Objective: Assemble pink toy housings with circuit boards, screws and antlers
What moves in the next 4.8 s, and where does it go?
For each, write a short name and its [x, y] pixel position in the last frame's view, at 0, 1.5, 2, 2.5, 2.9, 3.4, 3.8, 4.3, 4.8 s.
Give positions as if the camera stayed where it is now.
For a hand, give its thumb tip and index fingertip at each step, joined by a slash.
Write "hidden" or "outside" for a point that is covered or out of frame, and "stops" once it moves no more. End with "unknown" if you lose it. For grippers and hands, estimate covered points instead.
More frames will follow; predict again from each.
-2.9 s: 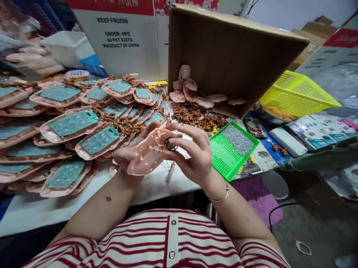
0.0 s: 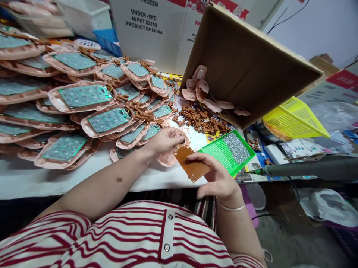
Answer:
pink toy housing: [169, 153] [181, 163] [179, 162] [181, 162] [181, 162] [184, 164] [184, 163] [186, 158] [187, 156]
green circuit board with brown back: [192, 163] [205, 145] [208, 147] [208, 152] [205, 148] [205, 148] [206, 152] [191, 160] [188, 160]
small round black speaker: [182, 141] [189, 150] [187, 149] [189, 150] [189, 149] [188, 149] [189, 151] [189, 145] [189, 143]
left hand: [189, 138]/[187, 137] [197, 156]/[195, 145] [193, 154]/[191, 146] [195, 153]/[192, 147] [195, 154]/[192, 152] [194, 154]/[189, 154] [193, 156]/[190, 155] [194, 151]/[197, 147] [194, 150]/[196, 146]
right hand: [192, 188]/[186, 159] [206, 143]/[210, 146] [210, 144]/[218, 133] [211, 153]/[214, 151] [212, 145]/[209, 140] [207, 160]/[211, 136] [209, 153]/[207, 148] [195, 171]/[187, 164] [192, 170]/[186, 163]

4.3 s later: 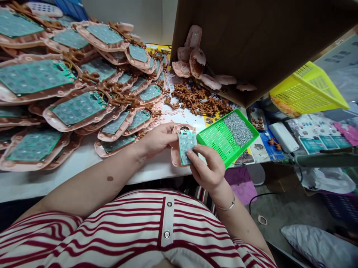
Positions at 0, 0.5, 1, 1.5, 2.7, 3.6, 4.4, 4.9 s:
pink toy housing: [182, 145] [183, 143] [183, 143] [183, 143] [178, 145] [179, 138] [177, 139] [183, 153]
green circuit board with brown back: [188, 147] [184, 147] [186, 147] [186, 146] [179, 147] [179, 140] [177, 141] [182, 154]
left hand: [191, 137]/[194, 132] [190, 135]/[193, 130] [191, 134]/[194, 130] [189, 135]/[193, 128] [186, 137]/[177, 139] [190, 138]/[189, 126] [187, 139]/[188, 132] [192, 153]/[193, 143]
right hand: [193, 159]/[183, 152] [189, 157]/[182, 151] [189, 157]/[183, 151] [188, 156]/[184, 150] [170, 161]/[184, 127] [180, 148]/[192, 119] [177, 147]/[181, 132] [289, 156]/[291, 146]

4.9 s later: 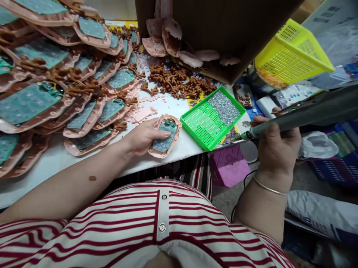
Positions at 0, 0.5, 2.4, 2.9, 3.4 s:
pink toy housing: [166, 136] [180, 146] stops
green circuit board with brown back: [165, 138] [179, 147] stops
grey electric screwdriver: [302, 116] [285, 98] hidden hidden [242, 107]
left hand: [174, 134]/[177, 125] [190, 144]/[190, 136] [191, 142]/[188, 133] stops
right hand: [274, 122]/[277, 113] [233, 104]/[242, 94] unknown

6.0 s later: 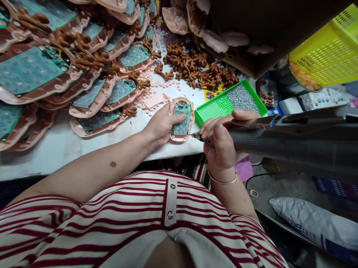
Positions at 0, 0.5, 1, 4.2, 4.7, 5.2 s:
pink toy housing: [181, 119] [179, 118] [197, 148] [178, 120] [176, 111] [177, 109]
green circuit board with brown back: [181, 121] [179, 119] [195, 151] [178, 122] [176, 113] [176, 111]
grey electric screwdriver: hidden [284, 140] [317, 147] hidden [339, 105] [322, 109]
left hand: [192, 115]/[190, 104] [190, 113]/[186, 101] [199, 160]/[211, 148] [188, 117]/[187, 109] [182, 104]/[187, 98] [184, 112]/[189, 99]

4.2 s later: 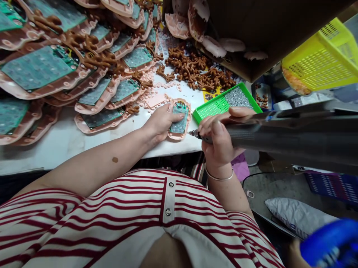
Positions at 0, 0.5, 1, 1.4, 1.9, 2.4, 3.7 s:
pink toy housing: [178, 119] [178, 110] [178, 108] [176, 107] [177, 110] [173, 102] [171, 102]
green circuit board with brown back: [178, 121] [177, 111] [178, 110] [177, 109] [177, 112] [173, 103] [172, 104]
grey electric screwdriver: hidden [315, 103] [304, 107] [296, 97] [312, 63] [336, 92] [301, 96]
left hand: [189, 116]/[187, 109] [184, 104]/[188, 98] [185, 111]/[190, 99] [183, 110]/[181, 92] [185, 112]/[185, 101] [181, 103]/[180, 89] [180, 100]/[176, 91]

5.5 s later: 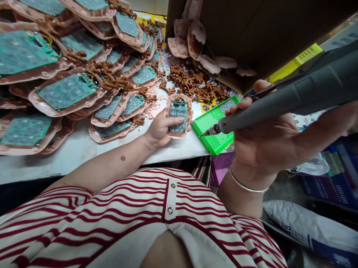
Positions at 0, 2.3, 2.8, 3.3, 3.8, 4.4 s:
pink toy housing: [178, 116] [177, 119] [177, 119] [164, 123] [159, 113] [167, 129]
green circuit board with brown back: [178, 118] [177, 120] [177, 121] [164, 125] [159, 115] [167, 130]
grey electric screwdriver: hidden hidden [299, 148] [319, 122] stops
brown toy antler: hidden hidden hidden hidden [179, 80] [185, 127]
left hand: [185, 118]/[188, 109] [185, 121]/[182, 112] [186, 120]/[184, 111] [170, 118]/[172, 114] [166, 107]/[167, 104] [175, 132]/[179, 122]

